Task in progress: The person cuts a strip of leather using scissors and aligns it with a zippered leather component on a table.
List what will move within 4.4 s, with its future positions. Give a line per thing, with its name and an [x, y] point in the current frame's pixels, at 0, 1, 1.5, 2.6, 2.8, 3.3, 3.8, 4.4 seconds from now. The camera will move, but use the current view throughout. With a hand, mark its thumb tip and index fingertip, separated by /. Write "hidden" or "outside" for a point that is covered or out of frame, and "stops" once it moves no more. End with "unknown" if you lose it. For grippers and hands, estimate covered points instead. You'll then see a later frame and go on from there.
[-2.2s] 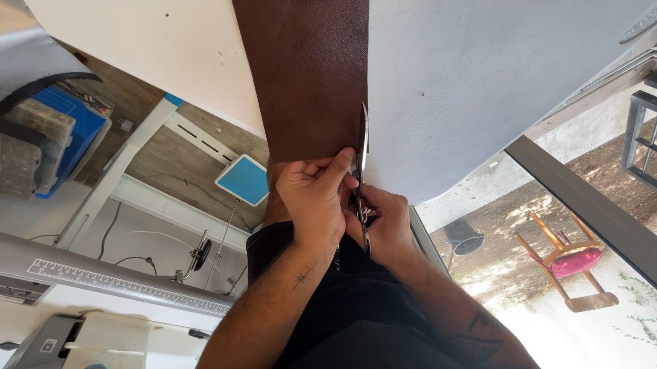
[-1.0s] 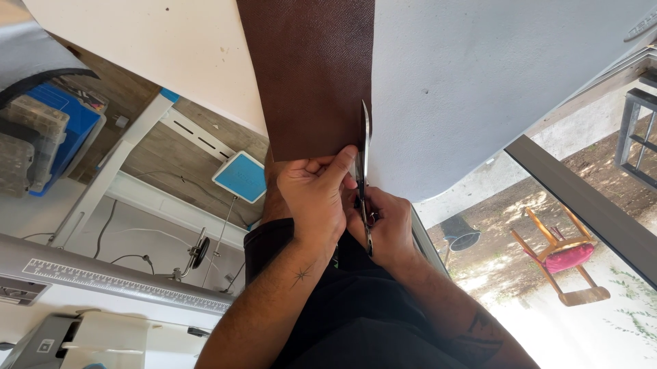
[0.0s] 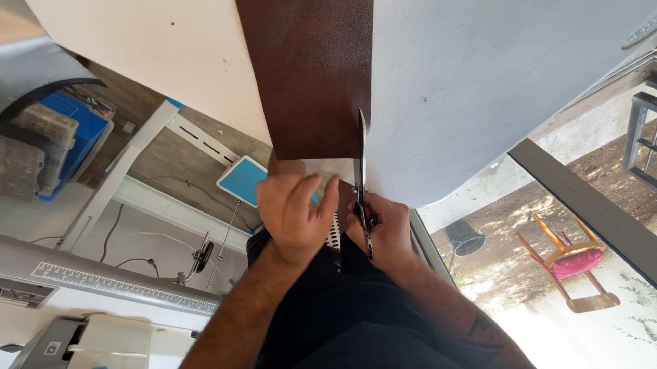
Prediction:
metal scissors: [362, 184] [365, 172] [366, 174] [369, 159] stops
plain brown leather strip: [310, 77] [311, 71] [311, 73] [313, 70] [313, 68] [313, 69] [312, 64] [315, 46]
left hand: [337, 174]/[321, 174] [339, 158]/[352, 147] [341, 155]/[352, 149] [341, 159]/[354, 153] [339, 161]/[353, 152] [338, 162]/[353, 154] [331, 163]/[348, 148] [290, 108]/[244, 54]
right hand: [349, 215]/[350, 210] [344, 205]/[349, 195] [348, 205]/[349, 198] [348, 196]/[352, 186] [350, 194]/[353, 185] [355, 190]/[355, 187] [354, 188]/[356, 189] [356, 195]/[354, 194]

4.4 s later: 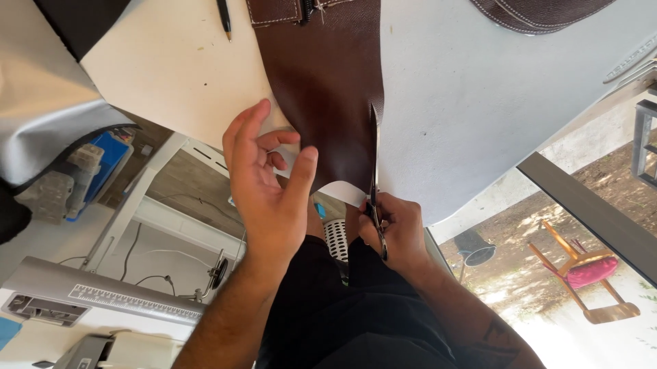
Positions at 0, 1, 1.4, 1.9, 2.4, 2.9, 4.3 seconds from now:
metal scissors: [375, 184] [372, 184] [375, 181] [377, 166] [378, 168] [377, 167] [379, 143]
left hand: [308, 149]/[269, 106] [343, 174]/[366, 146] [344, 174]/[363, 158] [348, 181]/[362, 164] [349, 181]/[363, 164] [345, 181]/[363, 164] [342, 183]/[364, 169]
right hand: [365, 217]/[363, 216] [362, 212]/[364, 212] [359, 212]/[364, 210] [360, 205]/[364, 196] [365, 201]/[365, 199] [362, 203]/[370, 204] [355, 173]/[361, 181]

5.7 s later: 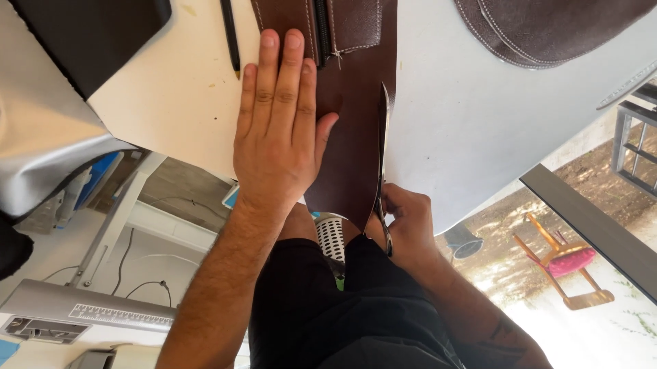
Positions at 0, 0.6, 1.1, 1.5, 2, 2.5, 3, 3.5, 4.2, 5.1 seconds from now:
metal scissors: [382, 172] [381, 173] [382, 174] [383, 168] [381, 158] [382, 160] [381, 160] [383, 142] [383, 141] [384, 122]
left hand: [337, 113]/[312, 58] [331, 117]/[310, 79] stops
right hand: [369, 207]/[388, 220] [367, 209]/[384, 222] [368, 210]/[385, 220] [366, 206]/[370, 211] [366, 194]/[385, 209] [371, 198]/[377, 206] [374, 203]/[383, 209] [366, 184]/[380, 192] [373, 184]/[385, 193] [372, 172]/[381, 177]

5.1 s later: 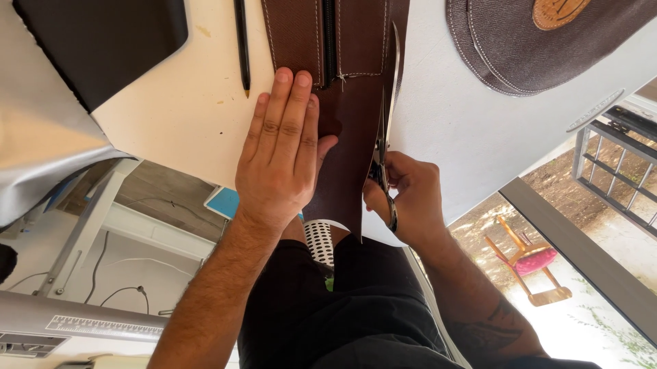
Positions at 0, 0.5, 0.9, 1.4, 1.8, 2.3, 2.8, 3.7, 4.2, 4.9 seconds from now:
metal scissors: [384, 138] [384, 138] [384, 137] [378, 146] [380, 147] [380, 156] [379, 157] [374, 157] [375, 162] [380, 150]
left hand: [339, 132]/[316, 94] [339, 132]/[316, 94] [337, 131]/[316, 95] [341, 142]/[317, 104] [345, 150]/[329, 111] [332, 150]/[324, 113] unknown
right hand: [371, 185]/[380, 190] [373, 183]/[381, 190] [372, 185]/[378, 189] [367, 186]/[366, 186] [371, 190]/[370, 193] [373, 195]/[373, 198] [375, 194]/[373, 197] [373, 193]/[372, 195] [372, 198]/[376, 199] [381, 185]/[392, 190]

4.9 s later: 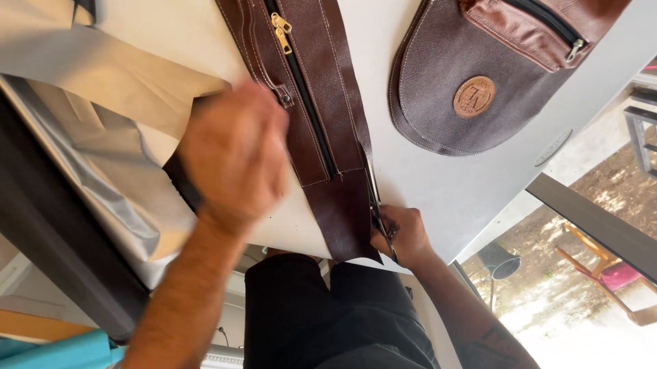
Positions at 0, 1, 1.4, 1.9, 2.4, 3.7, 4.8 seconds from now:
metal scissors: [375, 207] [373, 194] [374, 193] [374, 191] [379, 195] [402, 225] [395, 227]
plain brown leather strip: [341, 207] [341, 207] [341, 207] [341, 207] [341, 207] [350, 151] [340, 167]
left hand: [287, 124]/[274, 100] [340, 164]/[340, 138] [327, 156]/[338, 136] [327, 154]/[338, 135] [327, 159]/[330, 136] [366, 195]/[347, 154] [348, 218]/[317, 183]
right hand: [379, 232]/[388, 235] [369, 224]/[372, 224] [370, 221]/[378, 226] [372, 222]/[380, 227] [376, 221]/[378, 226] [400, 252]/[404, 253] [388, 256]/[391, 252]

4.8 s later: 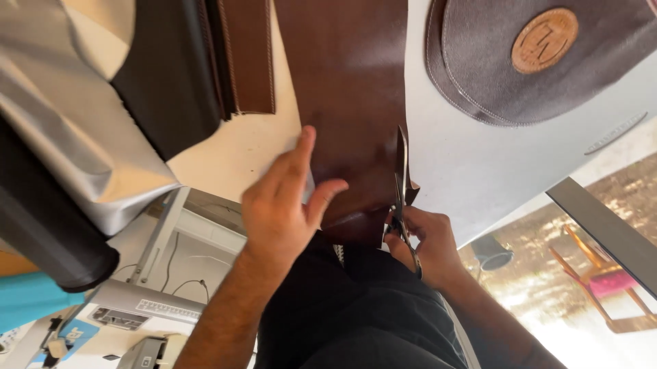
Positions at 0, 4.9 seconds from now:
metal scissors: [401, 203] [411, 172]
right hand: [388, 236]/[393, 232] [393, 206]/[396, 163]

